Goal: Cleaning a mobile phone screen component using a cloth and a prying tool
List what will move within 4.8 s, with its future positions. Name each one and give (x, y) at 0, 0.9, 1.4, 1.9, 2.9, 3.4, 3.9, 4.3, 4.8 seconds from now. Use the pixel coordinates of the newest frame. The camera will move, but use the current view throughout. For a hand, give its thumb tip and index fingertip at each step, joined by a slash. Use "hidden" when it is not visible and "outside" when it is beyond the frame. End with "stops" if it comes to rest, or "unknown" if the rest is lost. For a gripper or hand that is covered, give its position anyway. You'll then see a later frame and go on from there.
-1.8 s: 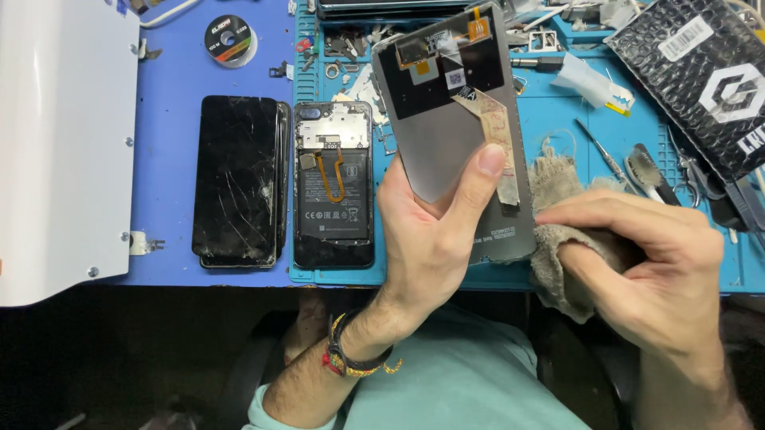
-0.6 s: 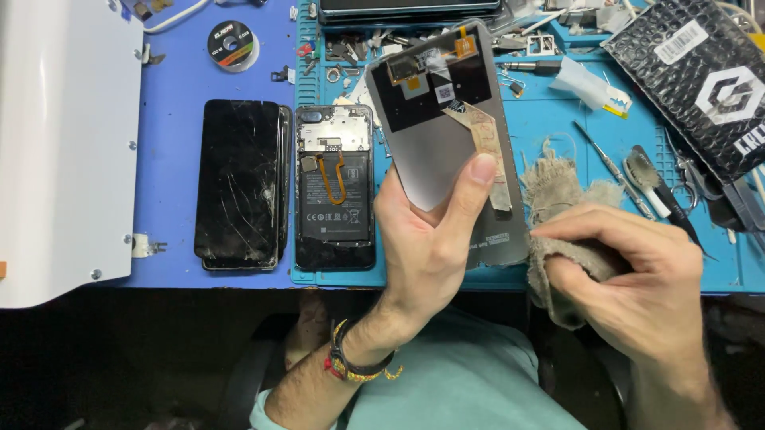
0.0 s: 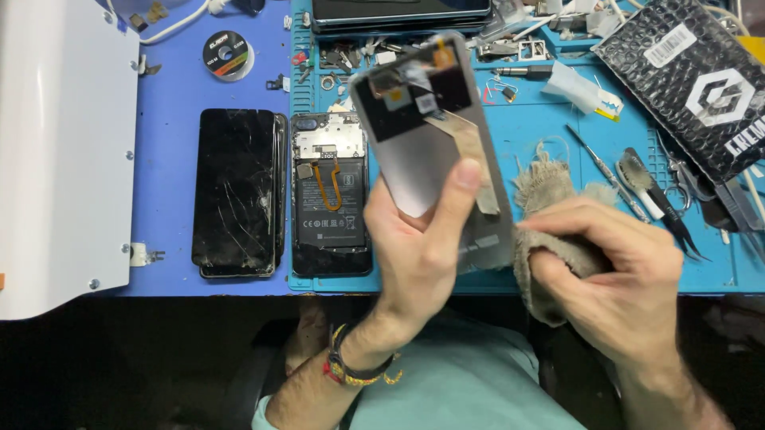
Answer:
phone screen panel with flex cable: (435, 155) (476, 189) (497, 212) (488, 211) (489, 216) (503, 226) (502, 227) (481, 219) (497, 224)
grey-beige cleaning cloth: (550, 265) (558, 239) (571, 216) (563, 223) (565, 219) (585, 218) (585, 211) (555, 225) (568, 216)
left hand: (478, 171)/(465, 174) (508, 202)/(510, 181) (528, 227)/(529, 204) (518, 226)/(516, 210) (527, 239)/(526, 229) (536, 251)/(530, 239) (530, 243)/(513, 244) (510, 227)/(505, 221) (531, 240)/(529, 230)
right hand: (548, 236)/(529, 226) (556, 205)/(544, 199) (575, 184)/(560, 169) (566, 190)/(550, 178) (585, 174)/(565, 159) (604, 163)/(585, 149) (589, 169)/(573, 153) (551, 189)/(542, 177) (574, 170)/(562, 156)

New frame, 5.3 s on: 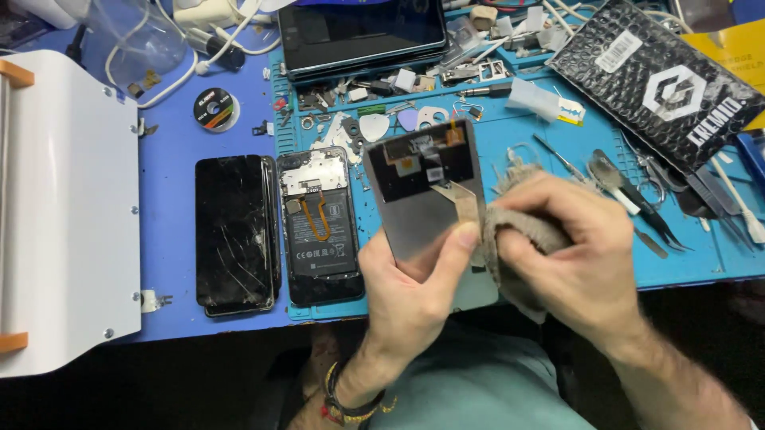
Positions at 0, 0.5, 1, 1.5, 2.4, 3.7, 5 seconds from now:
phone screen panel with flex cable: (435, 220) (455, 219) (432, 202) (354, 159) (437, 196) (385, 180) (423, 194)
grey-beige cleaning cloth: (516, 251) (534, 233) (519, 252) (499, 311) (536, 243) (524, 297) (531, 262)
left hand: (477, 235)/(472, 230) (490, 232)/(488, 233) (471, 217)/(471, 208) (388, 166)/(390, 174) (469, 202)/(469, 193) (419, 187)/(420, 194) (452, 202)/(452, 208)
right hand: (516, 213)/(506, 207) (531, 206)/(521, 198) (513, 217)/(508, 213) (490, 295)/(484, 292) (527, 212)/(516, 210) (506, 286)/(501, 283) (519, 235)/(509, 235)

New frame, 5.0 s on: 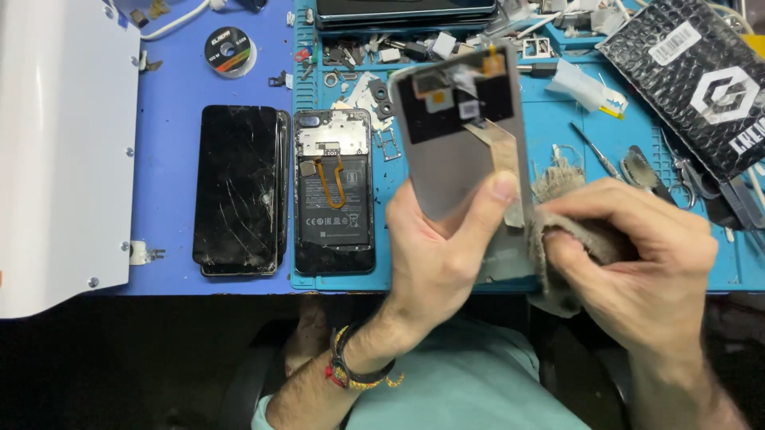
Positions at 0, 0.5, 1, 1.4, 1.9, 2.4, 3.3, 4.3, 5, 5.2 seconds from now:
phone screen panel with flex cable: (466, 165) (487, 178) (470, 176) (436, 154) (448, 164) (471, 179) (534, 239) (538, 228) (564, 235) (565, 238)
grey-beige cleaning cloth: (564, 251) (579, 229) (556, 244) (544, 263) (548, 257) (565, 236) (618, 204) (624, 198) (648, 196) (652, 196)
left hand: (499, 176)/(494, 183) (524, 193)/(526, 176) (515, 198)/(518, 182) (483, 171)/(469, 200) (491, 176)/(484, 188) (508, 196)/(505, 197) (559, 259)/(555, 248) (562, 254)/(550, 242) (579, 272)/(559, 253) (581, 272)/(567, 246)
right hand: (553, 222)/(544, 221) (573, 197)/(562, 194) (555, 203)/(551, 199) (527, 230)/(526, 230) (531, 228)/(527, 225) (552, 204)/(545, 199) (630, 165)/(617, 154) (645, 145)/(634, 135) (678, 132)/(651, 146) (679, 138)/(656, 146)

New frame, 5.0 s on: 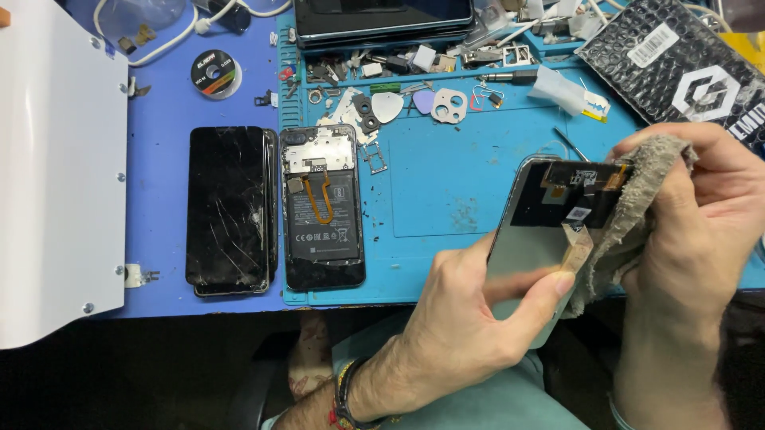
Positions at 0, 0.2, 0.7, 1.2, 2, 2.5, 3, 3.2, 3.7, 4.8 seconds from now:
phone screen panel with flex cable: (547, 245) (549, 248) (481, 217) (515, 237) (487, 244) (490, 227) (506, 242) (503, 241) (491, 228) (498, 272)
grey-beige cleaning cloth: (631, 201) (636, 201) (559, 272) (587, 274) (619, 279) (552, 259) (573, 294) (600, 303) (604, 285) (608, 270)
left hand: (563, 282)/(544, 262) (564, 282)/(552, 256) (514, 234)/(514, 212) (501, 233)/(488, 193) (445, 173)/(447, 178) (464, 208)/(462, 192) (477, 236)/(472, 214) (464, 225)/(461, 208) (442, 189)/(440, 180) (505, 214)/(506, 186)
right hand: (655, 137)/(631, 151) (657, 143)/(636, 151) (559, 253)/(548, 241) (574, 258)/(569, 256) (621, 258)/(599, 238) (526, 229)/(536, 212) (544, 289)/(557, 273) (580, 298)/(577, 292) (589, 255)/(592, 253) (599, 244)/(583, 222)

